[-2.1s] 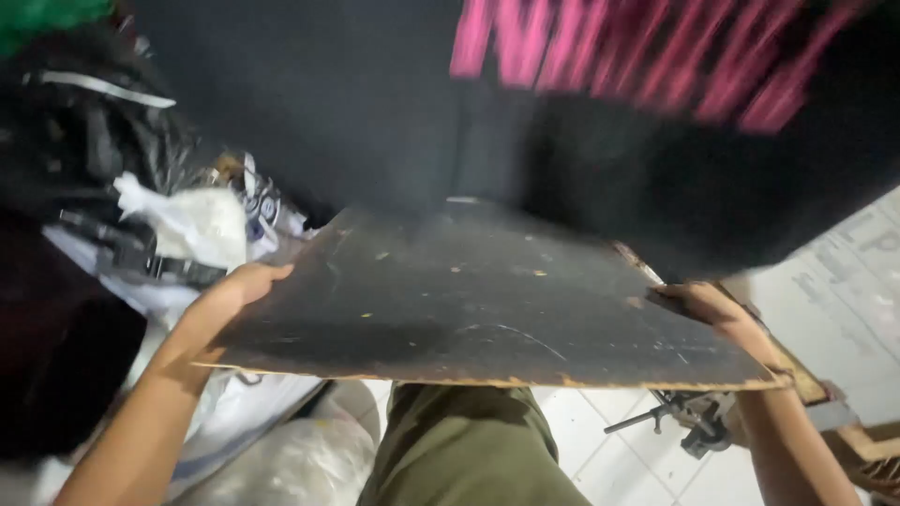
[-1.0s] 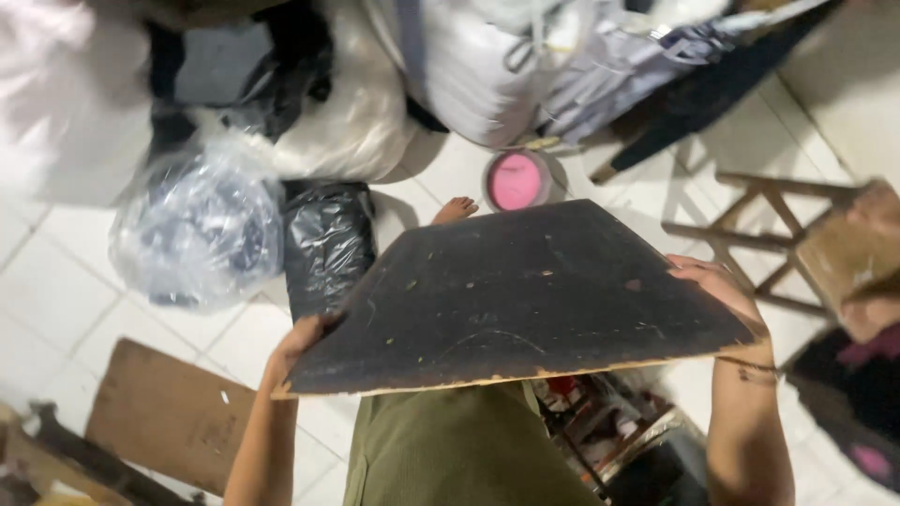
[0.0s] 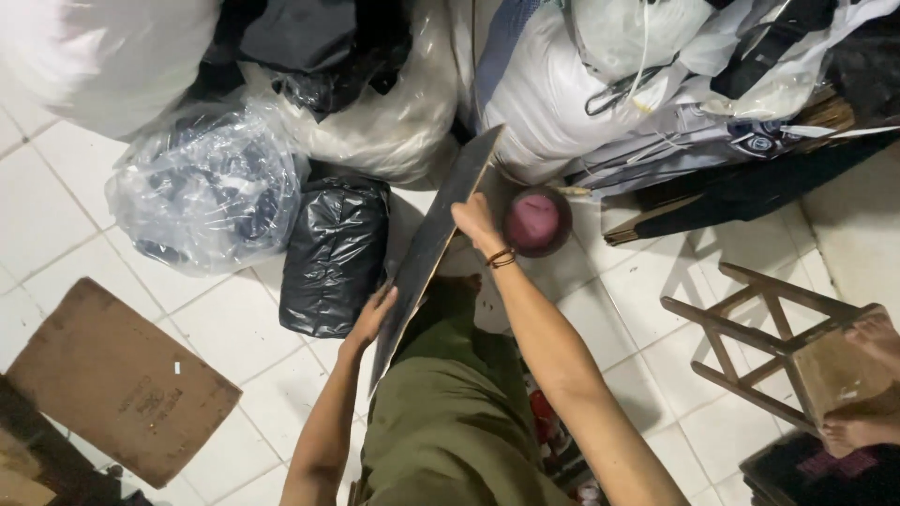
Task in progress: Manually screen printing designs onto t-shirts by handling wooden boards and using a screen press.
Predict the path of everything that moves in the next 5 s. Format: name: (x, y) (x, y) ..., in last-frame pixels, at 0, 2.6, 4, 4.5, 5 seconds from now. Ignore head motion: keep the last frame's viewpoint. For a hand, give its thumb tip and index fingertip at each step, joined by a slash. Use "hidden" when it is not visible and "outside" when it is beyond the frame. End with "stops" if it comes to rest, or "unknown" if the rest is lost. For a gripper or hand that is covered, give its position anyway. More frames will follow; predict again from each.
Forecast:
black-faced wooden board: (433, 253) (511, 428) stops
left hand: (401, 280)/(392, 282) (533, 154)/(529, 83) outside outside outside
right hand: (449, 208)/(461, 201) (585, 392)/(577, 389) (614, 500)/(607, 495) outside (646, 486)/(637, 488)

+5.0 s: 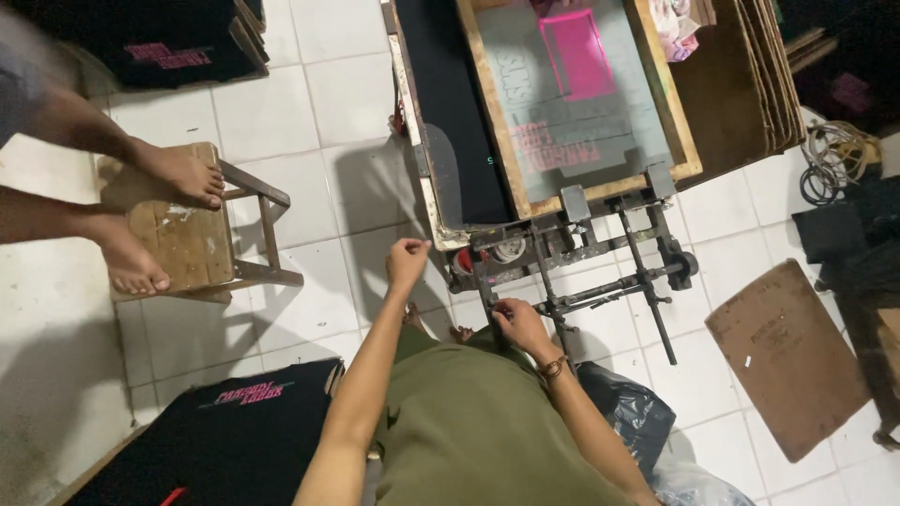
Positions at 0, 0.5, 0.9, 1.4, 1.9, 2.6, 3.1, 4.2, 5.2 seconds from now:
black-faced wooden board: (453, 119) (453, 119) (453, 119) (453, 119) (453, 119) (442, 92) (469, 79) (272, 183) (310, 342)
left hand: (429, 243)/(419, 243) (452, 229)/(437, 225) (455, 222)/(439, 219) (455, 216)/(438, 215) (452, 214)/(437, 214) (447, 203)/(443, 212) (445, 164)/(443, 187) (102, 287)/(88, 371) outside
right hand: (495, 314)/(497, 303) (492, 316)/(492, 303) (497, 317)/(496, 305) (533, 307)/(535, 295) (508, 330)/(509, 326) (493, 334)/(497, 335) (484, 331)/(487, 327) (478, 208)/(486, 237) (522, 291)/(534, 322)

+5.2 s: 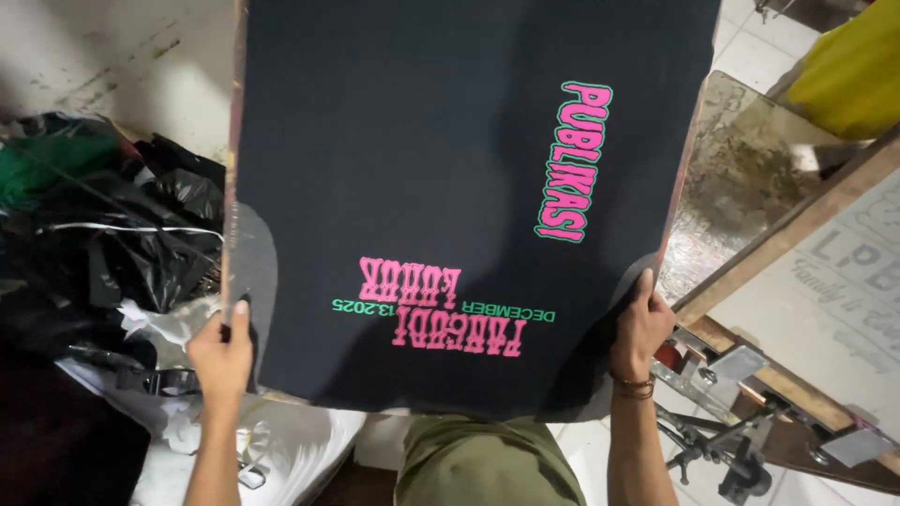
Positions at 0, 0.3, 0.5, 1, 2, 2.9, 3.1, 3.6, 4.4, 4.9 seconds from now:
black-faced wooden board: (457, 204) (445, 235) (431, 244) (436, 242) outside (467, 486) (478, 488) outside outside outside
left hand: (240, 310)/(239, 335) (244, 323)/(241, 365) (236, 329)/(237, 369) (234, 336)/(229, 374) (220, 467)/(211, 477) outside outside outside outside outside
right hand: (646, 276)/(626, 310) (643, 283)/(628, 313) (630, 286)/(621, 315) (639, 283)/(631, 307) (595, 414)/(602, 406) (490, 334)/(500, 347) (448, 359)/(453, 362) (331, 501)/(341, 502) outside outside

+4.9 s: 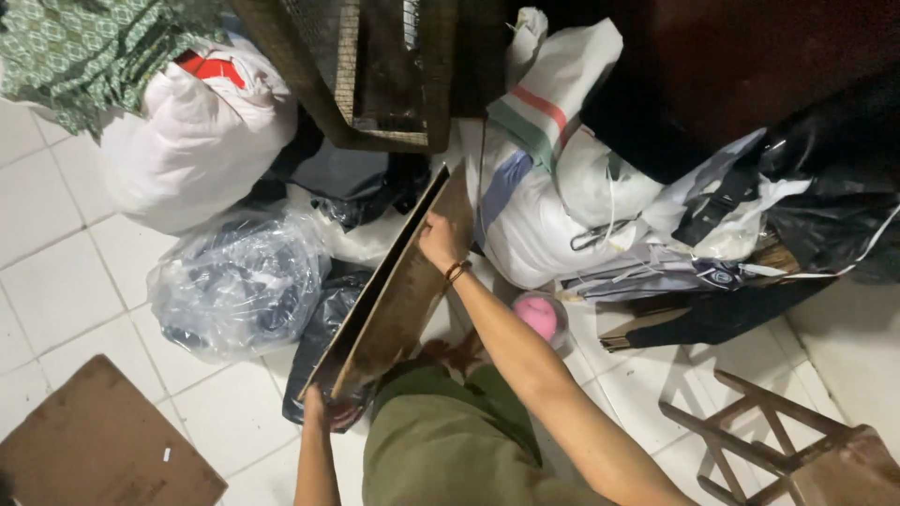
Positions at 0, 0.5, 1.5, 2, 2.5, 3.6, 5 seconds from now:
black-faced wooden board: (398, 302) (416, 261) hidden hidden hidden hidden hidden
left hand: (320, 376)/(340, 393) (363, 277)/(360, 277) (568, 346)/(556, 342) (597, 375)/(597, 362) (590, 331)/(584, 322) outside outside
right hand: (430, 233)/(428, 234) (542, 380)/(541, 390) (546, 465)/(527, 453) (548, 486)/(524, 467) (561, 445)/(549, 444) outside outside

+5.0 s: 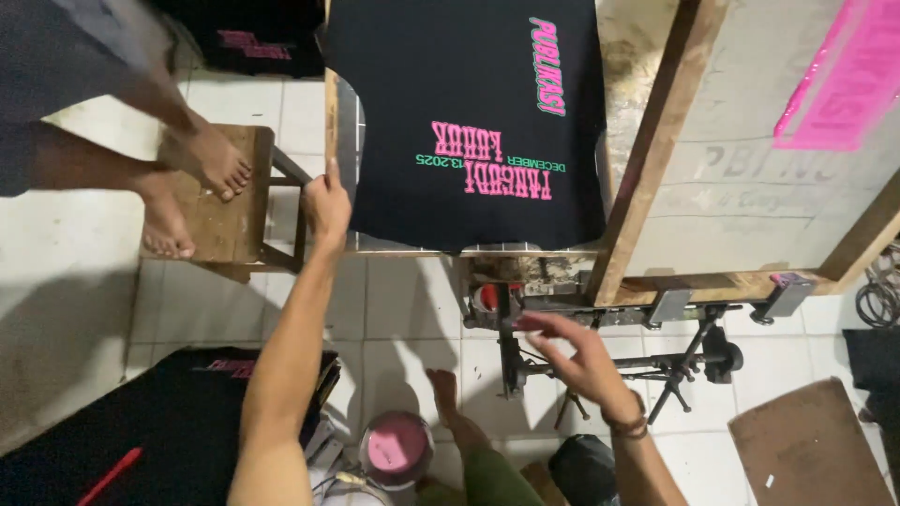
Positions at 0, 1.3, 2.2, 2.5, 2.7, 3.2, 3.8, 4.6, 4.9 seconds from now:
wooden board with white grid: (464, 119) outside outside outside outside outside outside outside outside
left hand: (331, 161)/(338, 186) outside outside outside outside outside outside outside outside
right hand: (530, 340)/(518, 314) (629, 464)/(622, 482) (563, 504)/(553, 499) (536, 472)/(530, 467) (528, 466)/(521, 466) (530, 484)/(522, 482) outside (568, 470)/(559, 475) (578, 457)/(573, 481)

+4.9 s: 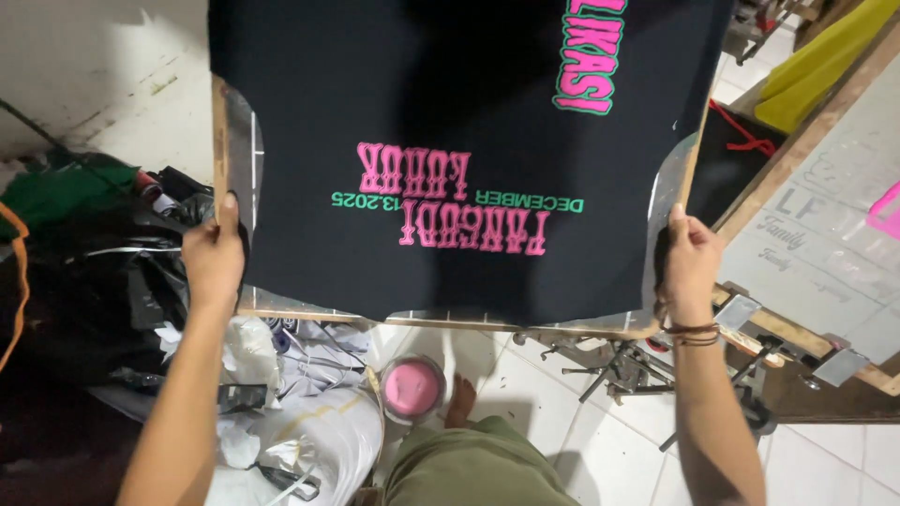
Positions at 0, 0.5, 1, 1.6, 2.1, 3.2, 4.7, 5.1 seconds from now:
wooden board with white grid: (457, 141) (463, 274) (524, 321) (531, 446) outside outside hidden hidden
left hand: (234, 207)/(239, 236) (266, 299)/(262, 335) (351, 478)/(360, 473) outside outside outside (428, 358)/(423, 371) (521, 267)/(515, 275)
right hand: (677, 214)/(663, 236) (670, 288)/(656, 277) (750, 146)/(726, 154) (495, 200)/(490, 211) (380, 383)/(411, 396) outside (556, 315)/(553, 317) (591, 246)/(593, 248)

